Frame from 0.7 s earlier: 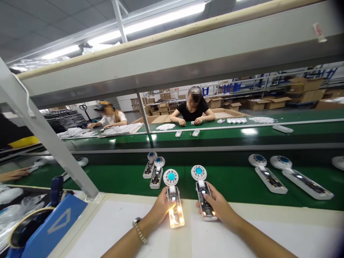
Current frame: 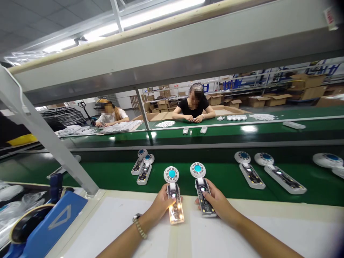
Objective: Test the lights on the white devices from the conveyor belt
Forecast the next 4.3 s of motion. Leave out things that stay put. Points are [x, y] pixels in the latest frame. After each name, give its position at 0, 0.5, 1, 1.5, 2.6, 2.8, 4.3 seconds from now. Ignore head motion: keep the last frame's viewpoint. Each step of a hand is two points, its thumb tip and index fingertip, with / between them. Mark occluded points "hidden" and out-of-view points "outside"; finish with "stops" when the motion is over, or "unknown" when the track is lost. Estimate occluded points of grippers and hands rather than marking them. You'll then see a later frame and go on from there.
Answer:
white handheld fan: [174, 196] [174, 196] [174, 195] [174, 195] [174, 196] [174, 195] [127, 166]
white handheld fan: [203, 191] [203, 191] [203, 190] [202, 190] [202, 191] [202, 191] [176, 171]
white handheld fan: [249, 170] [249, 170] [249, 170] [249, 170] [249, 170] [249, 170] [164, 165]
right hand: [201, 189]/[202, 179] [202, 188]/[201, 180] [202, 189]/[201, 180] [201, 190]/[200, 179] [202, 194]/[201, 178] [202, 194]/[202, 178] [155, 181]/[153, 177]

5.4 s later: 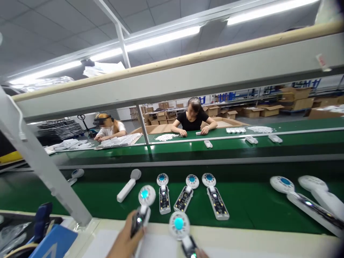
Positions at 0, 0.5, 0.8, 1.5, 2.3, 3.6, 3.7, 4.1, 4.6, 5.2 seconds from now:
white handheld fan: [141, 215] outside stops
white handheld fan: [164, 193] [164, 193] [146, 199] [164, 228] [167, 228] [166, 231] [166, 231] [160, 222] [158, 219] [158, 218]
white handheld fan: [215, 196] [215, 196] [194, 200] [230, 222] [227, 226] outside outside [244, 220] [244, 223] [246, 226]
left hand: [142, 224]/[138, 210] [177, 252]/[173, 247] [154, 188]/[152, 193] [167, 219]/[167, 210] [172, 227]/[169, 214] [170, 232]/[167, 210] [170, 233]/[167, 207] [165, 221]/[163, 208] [162, 219]/[160, 204] [161, 219]/[158, 202]

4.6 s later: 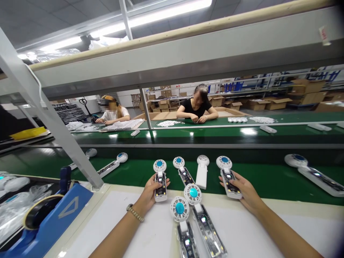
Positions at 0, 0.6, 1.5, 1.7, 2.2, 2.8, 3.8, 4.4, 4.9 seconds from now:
white handheld fan: [160, 181] [160, 180] [136, 167] [121, 168] stops
white handheld fan: [229, 178] [230, 178] [222, 168] [210, 164] stops
white handheld fan: [183, 172] [183, 172] [183, 172] [183, 172] [136, 171] [125, 185] [157, 179] stops
white handheld fan: [202, 171] [202, 171] [202, 171] [202, 171] [202, 171] [159, 174] [251, 186] stops
left hand: [163, 184]/[161, 174] [162, 183]/[159, 172] [141, 159]/[135, 154] [150, 164]/[143, 160] [151, 165]/[151, 169] [158, 164]/[158, 166] [161, 188]/[161, 181] stops
right hand: [228, 179]/[227, 169] [229, 178]/[228, 169] [213, 155]/[217, 149] [183, 158]/[188, 154] [168, 167]/[172, 162] [165, 163]/[165, 167] [249, 186]/[250, 180] stops

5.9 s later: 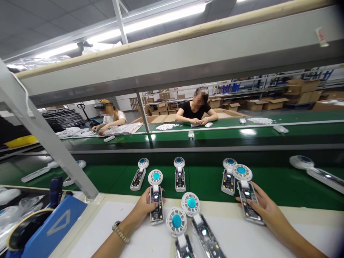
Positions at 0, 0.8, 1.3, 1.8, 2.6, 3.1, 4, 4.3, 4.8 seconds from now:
white handheld fan: [156, 197] [136, 224] [126, 179] [102, 185] stops
white handheld fan: [248, 194] [274, 220] [247, 182] [74, 167] stops
white handheld fan: [180, 174] [180, 174] [180, 174] [155, 178] [153, 200] [154, 201] stops
white handheld fan: [229, 176] [229, 176] [229, 176] [198, 179] [247, 197] [247, 197] [245, 200] [244, 202] [245, 205]
left hand: [160, 203]/[160, 189] [147, 183]/[160, 196] [145, 169]/[141, 166] [163, 176]/[159, 176] [158, 200]/[157, 192] [159, 200]/[158, 192] [160, 206]/[159, 192] stops
right hand: [247, 196]/[250, 181] [265, 183]/[248, 188] [228, 166]/[231, 159] [195, 178]/[196, 180] [246, 194]/[246, 182] [246, 194]/[246, 182] [244, 199]/[244, 184] stops

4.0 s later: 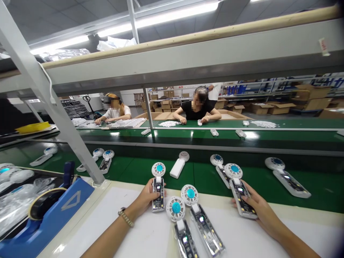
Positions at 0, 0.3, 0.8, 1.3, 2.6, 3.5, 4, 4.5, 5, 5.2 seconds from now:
white handheld fan: [158, 187] [159, 188] [159, 187] [159, 188] [122, 150] stops
white handheld fan: [240, 191] [239, 191] [239, 191] [239, 190] [95, 152] stops
white handheld fan: [221, 170] [221, 170] [221, 170] [221, 170] [180, 162] [149, 186] [147, 184] [148, 183] stops
white handheld fan: [287, 177] [287, 177] [287, 177] [287, 177] [228, 167] [231, 183] stops
left hand: [161, 193]/[160, 182] [162, 193]/[161, 181] [162, 193]/[161, 181] [161, 193]/[161, 181] [183, 161]/[182, 164] [157, 189]/[156, 182] stops
right hand: [240, 193]/[241, 181] [240, 192]/[242, 181] [240, 193]/[242, 180] [241, 194]/[241, 180] [218, 173]/[219, 177] [230, 186]/[233, 177] stops

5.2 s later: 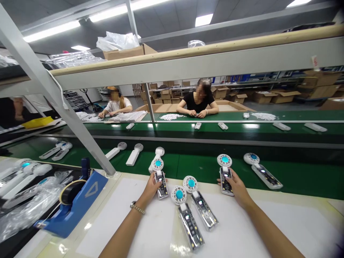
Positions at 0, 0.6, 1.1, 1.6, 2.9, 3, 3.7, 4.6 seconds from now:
white handheld fan: [187, 216] [187, 216] [187, 216] [187, 216] [187, 216] [187, 216] [174, 196] [168, 176]
white handheld fan: [160, 178] [161, 177] [161, 177] [162, 177] [165, 158] stops
white handheld fan: [226, 175] [224, 175] [223, 175] [222, 176] [233, 165] stops
white handheld fan: [262, 171] [262, 171] [262, 171] [262, 171] [206, 166] [201, 167] [231, 168] [231, 170]
left hand: [163, 180]/[160, 173] [164, 182]/[161, 172] [164, 183]/[162, 173] [164, 182]/[161, 173] [169, 196]/[164, 197] [183, 218]/[175, 226] [180, 200]/[176, 190] [172, 178]/[168, 171]
right hand: [225, 175]/[228, 167] [224, 177]/[226, 166] [224, 178]/[226, 167] [224, 179]/[224, 168] [205, 162]/[208, 160] [197, 167]/[200, 167] [224, 167]/[225, 159] [230, 174]/[229, 168]

